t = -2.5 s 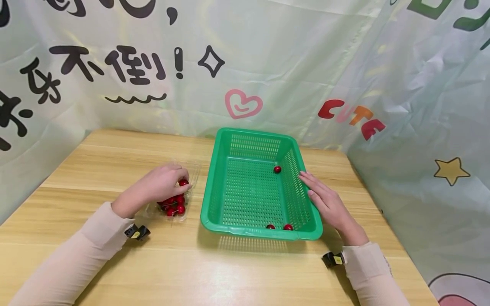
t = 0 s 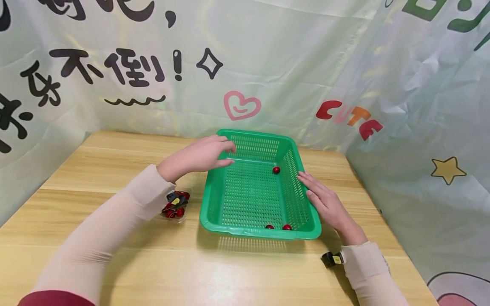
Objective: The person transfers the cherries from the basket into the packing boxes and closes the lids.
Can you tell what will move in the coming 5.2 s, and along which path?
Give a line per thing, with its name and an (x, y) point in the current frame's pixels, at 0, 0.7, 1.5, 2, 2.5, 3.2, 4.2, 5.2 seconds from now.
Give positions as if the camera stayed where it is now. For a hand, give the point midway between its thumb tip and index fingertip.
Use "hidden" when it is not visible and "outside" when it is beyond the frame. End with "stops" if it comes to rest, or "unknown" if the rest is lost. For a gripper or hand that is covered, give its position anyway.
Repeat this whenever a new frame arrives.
red cherry: (276, 170) (276, 170) (276, 170) (276, 170) (276, 170) (275, 175) (270, 164) (235, 157)
left hand: (237, 159) (270, 149) (286, 153) (284, 163) (282, 170) (277, 176) (273, 168) (238, 161)

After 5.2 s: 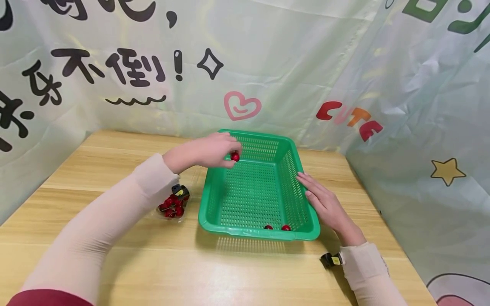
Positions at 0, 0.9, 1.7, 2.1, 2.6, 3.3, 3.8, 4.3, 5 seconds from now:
green plastic basket: (259, 186) (259, 186) (259, 186) (259, 186) (259, 186) (259, 186) (259, 185) (261, 182) (265, 175)
red cherry: (235, 157) (189, 177) (164, 198) (157, 205) (153, 211) (152, 212) (152, 212) hidden hidden
left hand: (238, 161) (194, 179) (169, 202) (160, 210) (159, 208) (170, 190) (200, 180) (213, 182) (224, 170)

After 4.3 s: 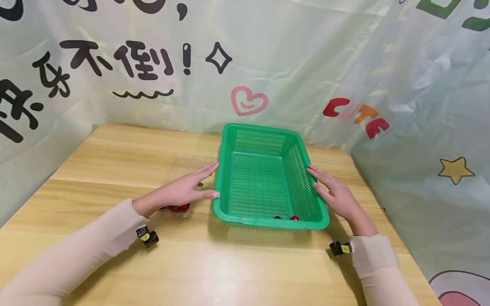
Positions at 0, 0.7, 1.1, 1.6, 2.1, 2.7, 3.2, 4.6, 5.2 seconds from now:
red cherry: (295, 218) (295, 218) (295, 218) (295, 218) (295, 218) (296, 209) (296, 204) (270, 162) (232, 157)
left hand: (221, 178) (232, 166) (260, 161) (297, 167) (307, 195) (294, 218) (296, 211) (271, 167) (234, 161)

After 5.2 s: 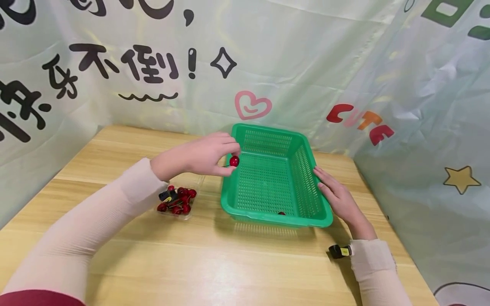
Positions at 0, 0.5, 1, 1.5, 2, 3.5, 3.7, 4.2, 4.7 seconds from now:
red cherry: (234, 161) (201, 166) (181, 187) (175, 198) (178, 199) hidden hidden hidden hidden
left hand: (237, 164) (205, 168) (186, 189) (182, 201) (188, 192) (293, 162) (302, 164) (307, 189) (307, 211)

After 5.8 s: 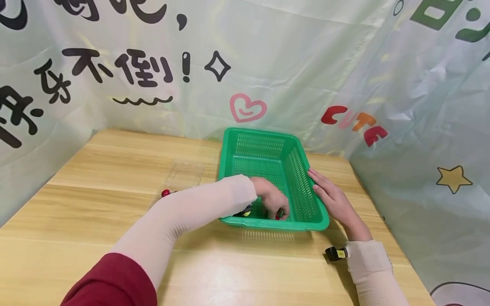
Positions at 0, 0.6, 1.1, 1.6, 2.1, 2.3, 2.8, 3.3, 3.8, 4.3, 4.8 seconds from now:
red cherry: (279, 215) (284, 201) (284, 183) (275, 165) (249, 153) (238, 153) (205, 158) (180, 175) (167, 185) (166, 193) (164, 197)
left hand: (279, 223) (285, 208) (288, 190) (279, 170) (254, 156) (242, 155) (211, 161) (186, 180) (174, 189) (171, 193) (171, 184)

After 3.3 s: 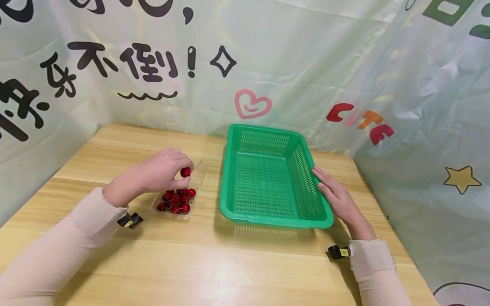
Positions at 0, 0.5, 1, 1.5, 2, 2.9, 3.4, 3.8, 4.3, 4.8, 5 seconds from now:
red cherry: (185, 172) (171, 181) (171, 189) (168, 193) stops
left hand: (191, 176) (178, 185) (175, 189) (176, 180) (173, 170) (171, 169) (173, 174) (168, 178) (167, 176) (169, 172) (169, 172)
right hand: (321, 178) (321, 178) (321, 177) (321, 176) (322, 172) (280, 175) (228, 192) (197, 207) (176, 220) (182, 219) (184, 218)

